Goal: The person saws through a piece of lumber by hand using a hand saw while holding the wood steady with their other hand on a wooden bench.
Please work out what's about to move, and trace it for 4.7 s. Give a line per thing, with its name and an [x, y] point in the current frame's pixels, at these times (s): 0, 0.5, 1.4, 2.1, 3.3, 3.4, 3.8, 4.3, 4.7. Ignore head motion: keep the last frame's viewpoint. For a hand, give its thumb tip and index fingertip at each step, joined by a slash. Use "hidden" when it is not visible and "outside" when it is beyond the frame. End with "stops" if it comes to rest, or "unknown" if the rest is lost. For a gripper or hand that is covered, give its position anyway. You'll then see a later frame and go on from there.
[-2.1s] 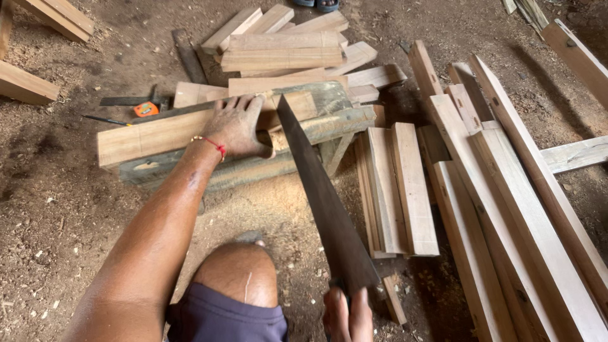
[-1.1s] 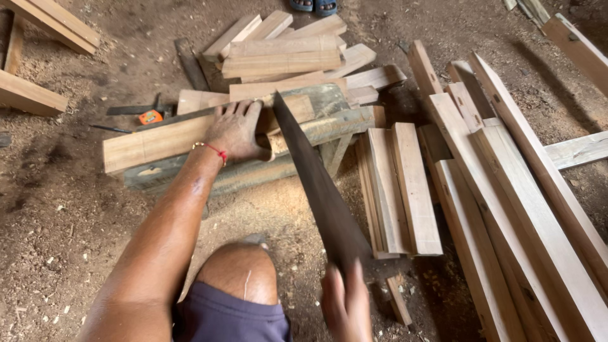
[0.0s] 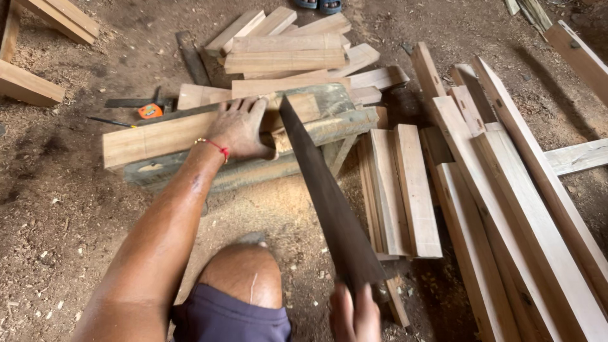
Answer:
hand saw with dark blade: [333, 213] [302, 141] [333, 221] [329, 210] [331, 217] [327, 208] [315, 181] [324, 196] [317, 190]
right hand: [347, 286]/[341, 286] [311, 202]/[316, 192] [344, 292]/[348, 283] [338, 277]/[334, 276] [339, 292]/[335, 290] [336, 279]/[333, 281] [323, 242]/[321, 239] [332, 259]/[326, 264] [327, 259]/[324, 257]

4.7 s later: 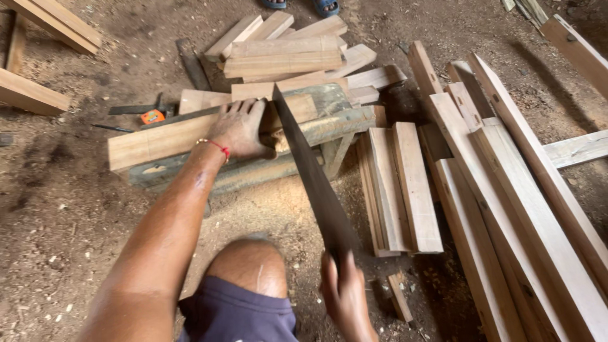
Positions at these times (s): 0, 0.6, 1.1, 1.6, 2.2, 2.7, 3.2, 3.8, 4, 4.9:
hand saw with dark blade: [318, 190] [316, 194] [366, 234] [372, 234] [369, 233] [375, 234] [340, 215] [334, 212] [320, 177] [302, 138]
pale lumber piece with pencil marks: [212, 131] [215, 130] [220, 128] [223, 126] [226, 133] [222, 126] [223, 129] [219, 129] stops
left hand: [275, 160]/[259, 100] [276, 159]/[261, 100] [276, 129]/[265, 93] [281, 125]/[264, 93] [286, 135]/[271, 108] [280, 112]/[272, 95] [286, 148]/[262, 97] [280, 158]/[263, 95] [280, 159]/[261, 97] [276, 157]/[258, 97]
right hand: [330, 258]/[327, 256] [325, 256]/[322, 252] [362, 303]/[360, 292] [363, 296]/[357, 283] [359, 291]/[350, 282] [369, 296]/[360, 294] [350, 279]/[344, 268] [343, 277]/[334, 279] [328, 231]/[323, 240] [313, 194]/[315, 188]

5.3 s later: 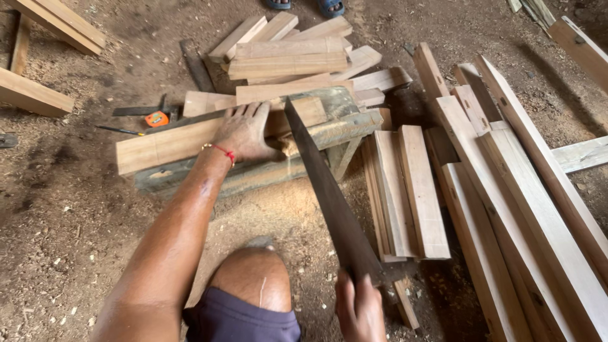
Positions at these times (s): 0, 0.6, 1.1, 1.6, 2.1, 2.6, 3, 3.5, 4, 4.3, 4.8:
hand saw with dark blade: [336, 211] [333, 219] [371, 238] [368, 231] [372, 227] [374, 228] [374, 226] [375, 225] [363, 194] [337, 174] [326, 163]
pale lumber piece with pencil marks: [221, 135] [220, 134] [221, 130] [220, 129] [230, 145] [230, 147] [229, 143] [227, 135] [223, 141] stops
left hand: [286, 163]/[264, 102] [283, 159]/[263, 96] [281, 127]/[263, 95] [279, 135]/[270, 94] [286, 144]/[273, 123] [289, 145]/[274, 130] [288, 136]/[289, 110] [283, 138]/[280, 103] [287, 164]/[278, 102] stops
right hand: [348, 269]/[339, 272] [346, 288]/[341, 287] [372, 303]/[368, 292] [369, 295]/[360, 282] [371, 288]/[360, 279] [372, 286]/[358, 280] [373, 284]/[359, 279] [375, 283]/[361, 279] [363, 265]/[357, 265] [344, 242]/[342, 239] [345, 227]/[338, 227]

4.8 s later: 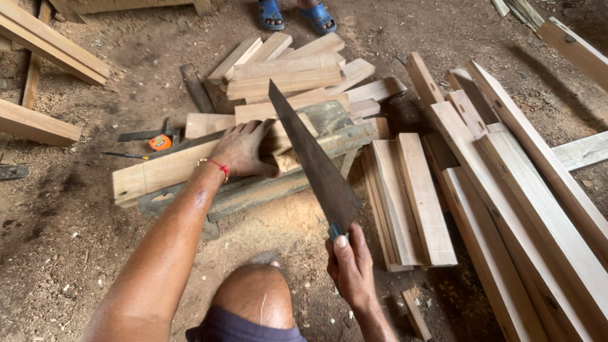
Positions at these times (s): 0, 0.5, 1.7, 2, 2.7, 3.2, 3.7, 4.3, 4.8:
hand saw with dark blade: [321, 174] [316, 172] [318, 190] [300, 152] [298, 144] [320, 191] [310, 166] [305, 155] [295, 136]
left hand: [279, 179]/[269, 118] [280, 179]/[269, 119] [276, 180]/[267, 121] [274, 179]/[268, 119] [274, 178]/[269, 117] [279, 179]/[255, 117] stops
right hand: [342, 237]/[336, 237] [334, 233]/[329, 230] [335, 255]/[333, 256] [316, 212]/[317, 203] [314, 201]/[315, 191] [340, 257]/[336, 265] [327, 231]/[329, 221] [318, 217]/[320, 207] [306, 189]/[309, 181]

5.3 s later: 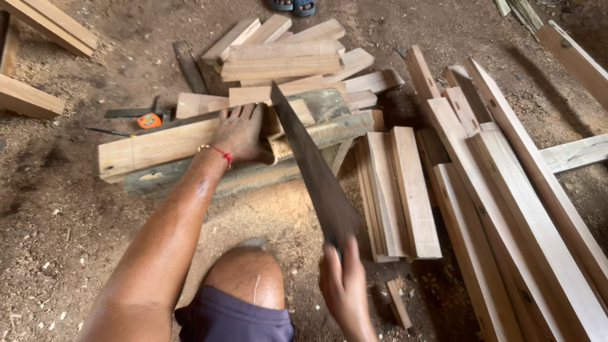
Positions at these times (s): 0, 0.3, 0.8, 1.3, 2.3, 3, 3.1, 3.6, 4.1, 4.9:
hand saw with dark blade: [320, 184] [302, 138] [329, 205] [329, 209] [303, 143] [299, 131] [298, 127] [335, 220] [327, 201] [336, 220]
right hand: [329, 249]/[328, 242] [312, 200]/[313, 192] [337, 273]/[335, 261] [343, 285]/[353, 268] [309, 197]/[316, 186] [304, 183]/[310, 173] [306, 185]/[312, 176] [346, 289]/[349, 277] [339, 262]/[336, 258] [343, 292]/[339, 284]

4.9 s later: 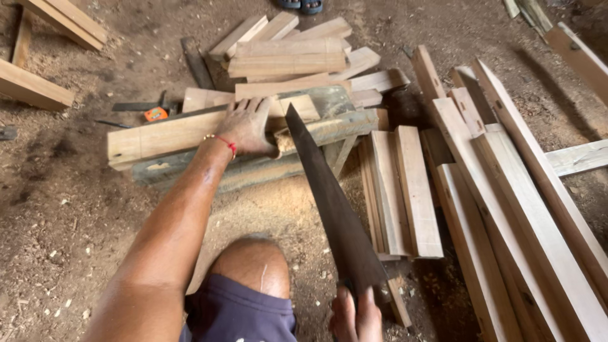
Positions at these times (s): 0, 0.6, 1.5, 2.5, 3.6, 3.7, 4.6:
hand saw with dark blade: [337, 219] [339, 220] [301, 136] [330, 218] [307, 141] [307, 139] [336, 219]
right hand: [344, 289]/[340, 282] [346, 293]/[345, 292] [308, 191]/[314, 182] [338, 292]/[339, 279] [316, 197]/[321, 186] [314, 197]/[317, 188] [350, 295]/[347, 280]

